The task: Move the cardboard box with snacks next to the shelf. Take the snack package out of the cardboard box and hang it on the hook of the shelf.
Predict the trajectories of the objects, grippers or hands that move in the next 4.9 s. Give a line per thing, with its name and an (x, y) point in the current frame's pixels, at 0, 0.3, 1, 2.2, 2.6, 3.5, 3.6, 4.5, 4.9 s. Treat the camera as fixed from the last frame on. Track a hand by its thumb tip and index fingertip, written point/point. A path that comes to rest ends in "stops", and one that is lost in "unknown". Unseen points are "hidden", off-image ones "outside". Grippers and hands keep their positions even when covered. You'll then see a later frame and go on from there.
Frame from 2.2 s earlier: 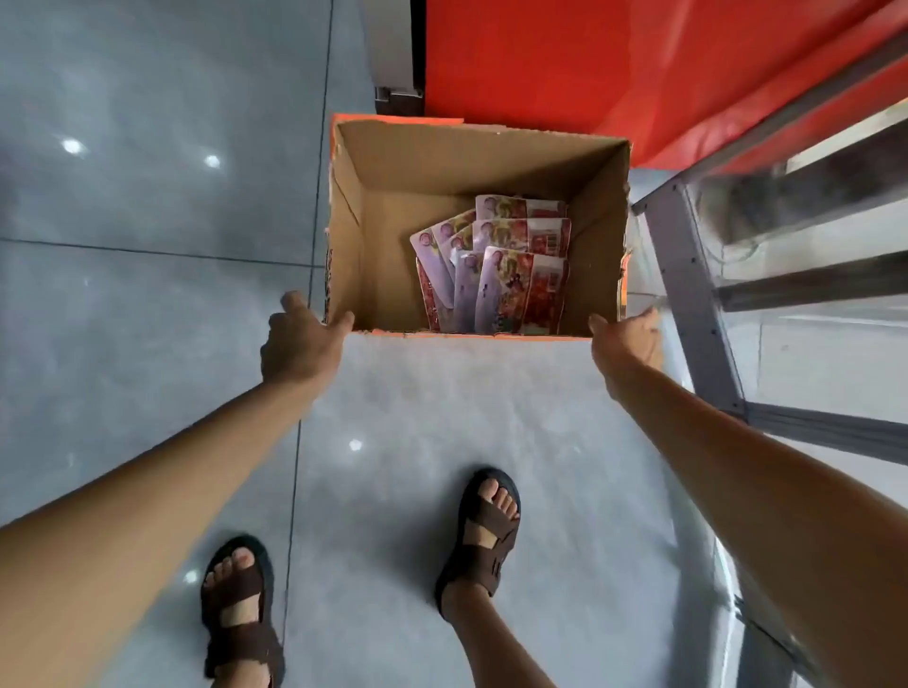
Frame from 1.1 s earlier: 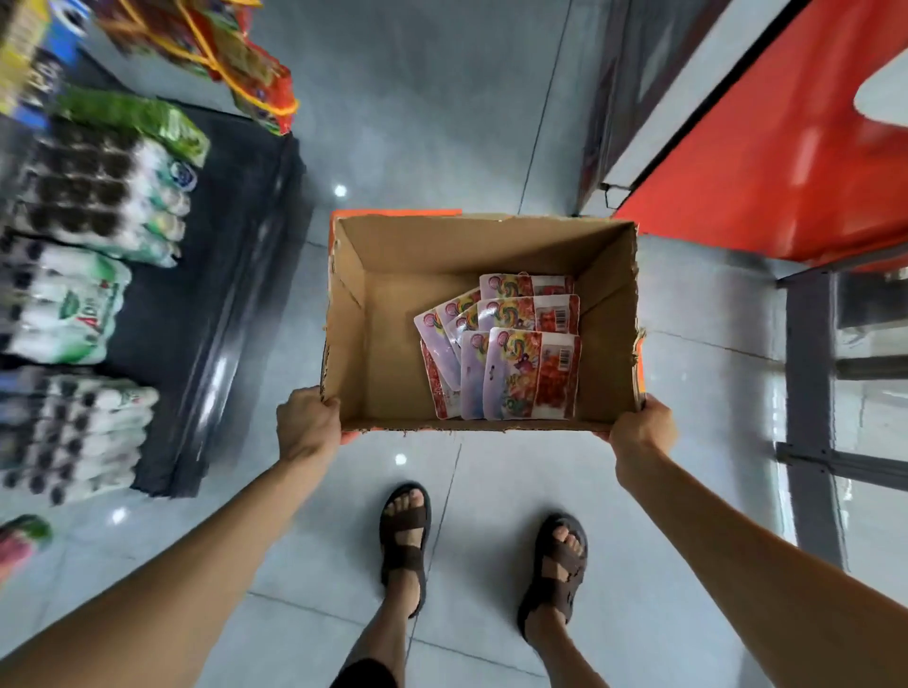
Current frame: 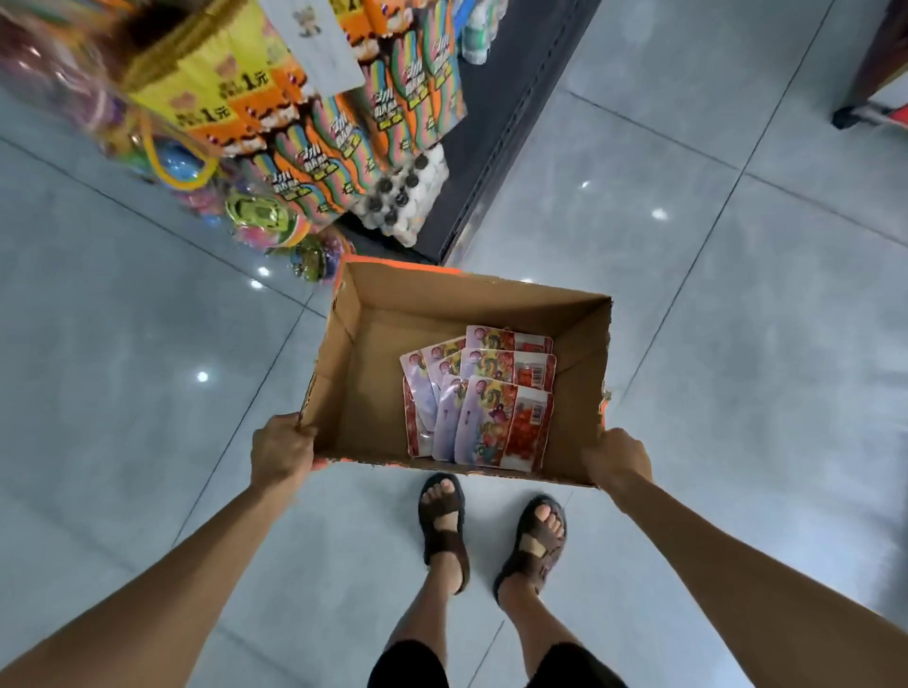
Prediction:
open cardboard box with orange trim: (458, 374) (392, 400) (300, 390) stops
lilac and red snack packet: (502, 424) (502, 424) (502, 424) (343, 424) (311, 410) hidden hidden hidden hidden
left hand: (309, 429)/(319, 429) (250, 453)/(258, 448) (198, 425)/(197, 418) (290, 407)/(294, 405) (286, 416)/(285, 398) unknown
right hand: (591, 450)/(593, 460) (510, 474)/(509, 480) (377, 469)/(378, 470) (343, 402)/(344, 388) (316, 398)/(318, 392) unknown

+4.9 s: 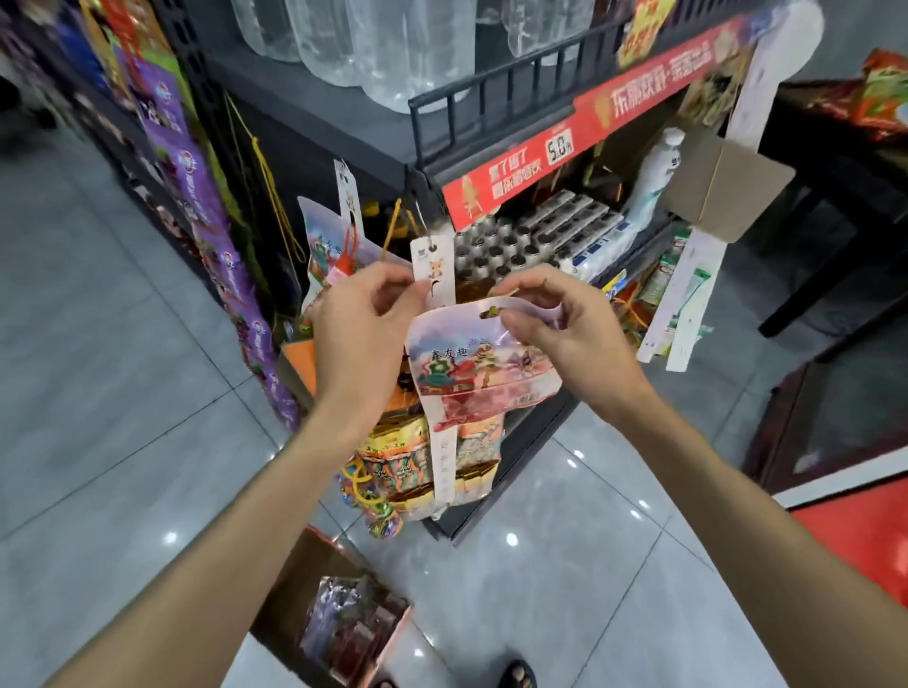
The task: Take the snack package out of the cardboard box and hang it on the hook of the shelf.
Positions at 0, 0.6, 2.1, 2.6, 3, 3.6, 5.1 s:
lilac and red snack packet: (482, 360) (466, 362) (486, 537) (469, 544) (470, 543) (475, 562) (470, 577)
left hand: (421, 279)/(429, 276) (420, 277)/(433, 285) (433, 504)/(424, 481) (440, 503)/(433, 486) (458, 489)/(450, 484) (453, 512)/(456, 511) (467, 546)/(465, 550)
right hand: (504, 316)/(492, 302) (459, 312)/(457, 289) (488, 518)/(493, 518) (468, 525)/(464, 506) (469, 523)/(470, 496) (480, 556)/(483, 544) (472, 549)/(482, 551)

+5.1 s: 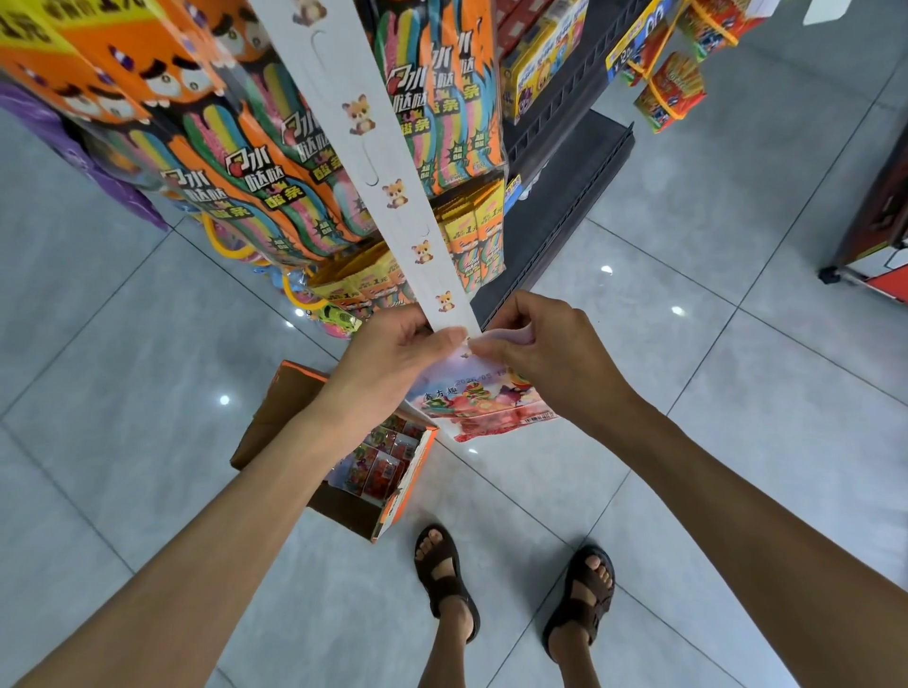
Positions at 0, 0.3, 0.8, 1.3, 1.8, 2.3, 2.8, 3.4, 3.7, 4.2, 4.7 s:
lilac and red snack packet: (481, 389) (475, 386) (469, 391) (476, 383) (462, 335) (450, 306) (432, 292) stops
lilac and red snack packet: hidden hidden hidden hidden hidden hidden hidden (350, 472) (350, 472) (340, 470) (303, 446)
left hand: (460, 334)/(460, 344) (459, 343)/(463, 327) (451, 339)/(458, 322) (445, 331)/(449, 313) (441, 308)/(443, 288) (418, 291)/(414, 270) (365, 347)/(366, 327) (286, 449)/(288, 449) (303, 454)/(309, 455) (303, 461)/(309, 455) (288, 446)/(283, 441)
right hand: (473, 340)/(492, 341) (468, 337)/(488, 339) (467, 360)/(478, 347) (474, 367)/(483, 345) (464, 327)/(465, 319) (458, 289)/(458, 273) (466, 361)/(464, 341) (335, 472)/(343, 456) (343, 455)/(355, 438) (347, 457)/(348, 457) (336, 437)/(345, 440)

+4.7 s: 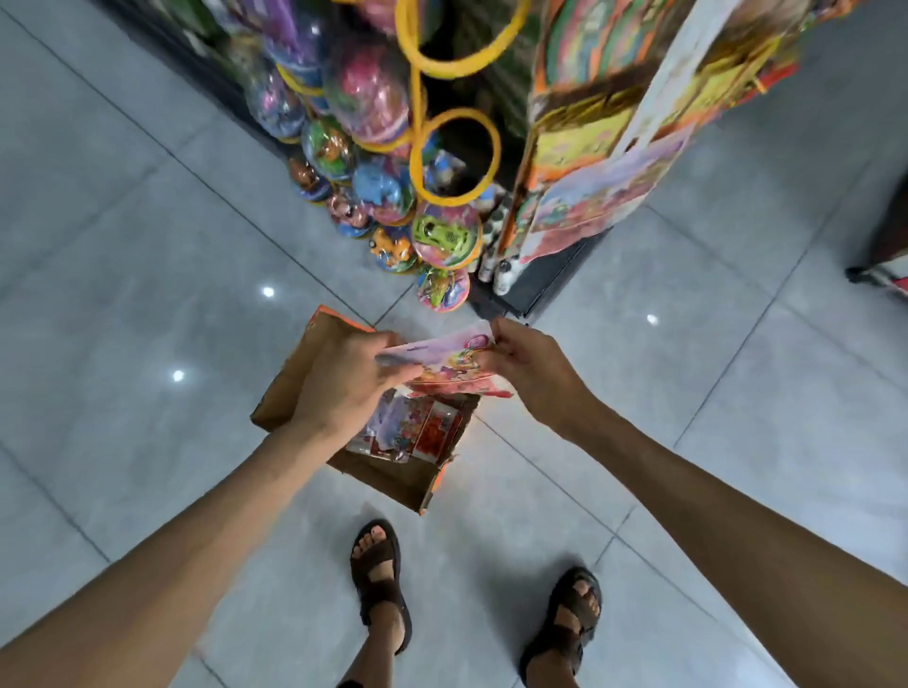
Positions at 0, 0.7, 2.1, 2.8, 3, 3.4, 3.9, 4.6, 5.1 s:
lilac and red snack packet: (448, 363) outside (706, 244) (702, 237) (688, 246) (655, 252) (636, 237) (623, 189) (616, 175)
left hand: (428, 362)/(413, 358) outside (758, 81)/(762, 87) (771, 89)/(746, 96) (767, 97)/(743, 109) (758, 100)/(741, 110) (750, 119)/(715, 104) (741, 89)/(724, 40) (538, 274)/(537, 261)
right hand: (485, 357)/(495, 362) outside (832, 166)/(821, 153) (808, 118)/(844, 94) (804, 132)/(827, 120) (780, 163)/(789, 132) (749, 147)/(735, 148) (754, 122)/(772, 70) (598, 305)/(576, 313)

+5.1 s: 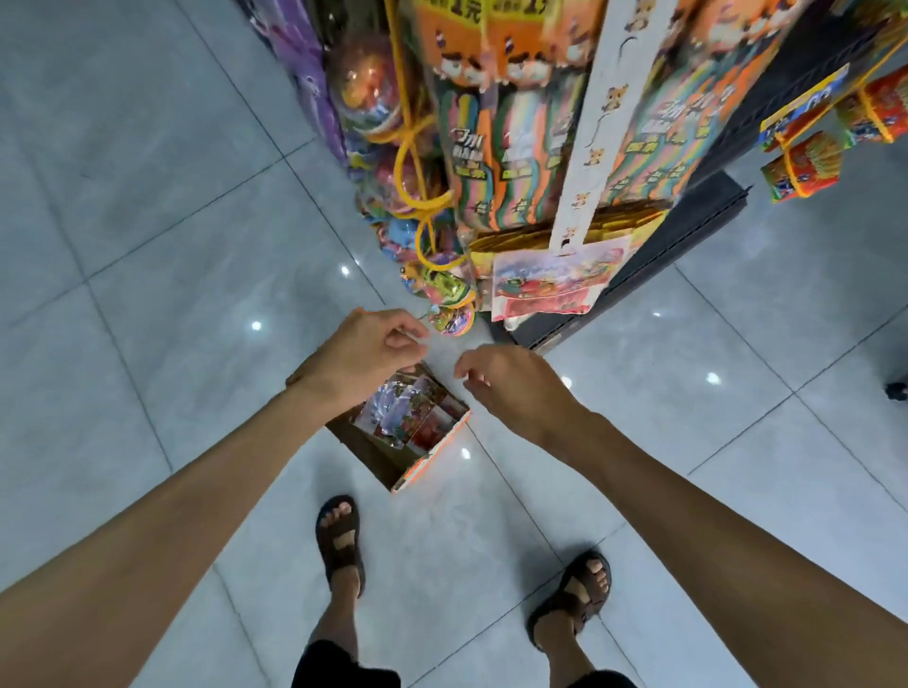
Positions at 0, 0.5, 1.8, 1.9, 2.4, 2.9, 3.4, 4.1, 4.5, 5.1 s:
lilac and red snack packet: hidden (378, 410) (346, 379) (341, 382) (321, 368) (544, 487) (602, 366) (646, 300) (613, 305) (624, 322)
left hand: (422, 353)/(427, 344) (310, 391)/(316, 389) (332, 354)/(339, 375) (326, 362)/(332, 369) (275, 371)/(278, 375) (550, 415)/(542, 419) (610, 312)/(618, 316) (584, 185)/(571, 170) (581, 211)/(583, 210) (613, 238)/(616, 236)
right hand: (472, 377)/(459, 379) (377, 423)/(384, 414) (357, 389)/(358, 387) (349, 393)/(345, 390) (333, 475)/(347, 442) (593, 438)/(610, 375) (647, 323)/(640, 308) (693, 281)/(687, 273) (664, 292)/(655, 282) (655, 280)/(649, 272)

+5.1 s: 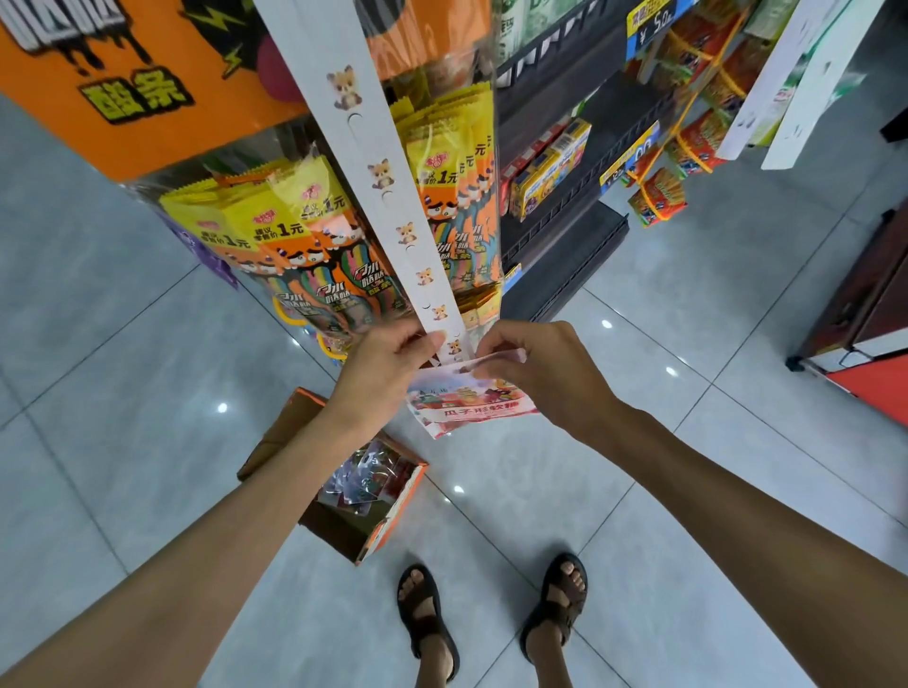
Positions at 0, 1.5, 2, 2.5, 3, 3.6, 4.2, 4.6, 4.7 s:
lilac and red snack packet: (472, 394) (449, 371) (443, 352) (433, 341) (433, 341) hidden hidden hidden hidden
left hand: (438, 335)/(448, 329) (421, 328)/(422, 313) (392, 347)/(397, 337) (346, 390)/(349, 380) (236, 471)/(242, 462) (293, 488)/(294, 487) (300, 483)/(301, 482) stops
right hand: (477, 363)/(475, 355) (451, 343)/(454, 330) (447, 336)/(451, 314) (440, 401)/(435, 381) (311, 501)/(320, 490) (345, 486)/(354, 470) (348, 478)/(345, 466) (356, 472)/(361, 467) (356, 473)/(361, 468)

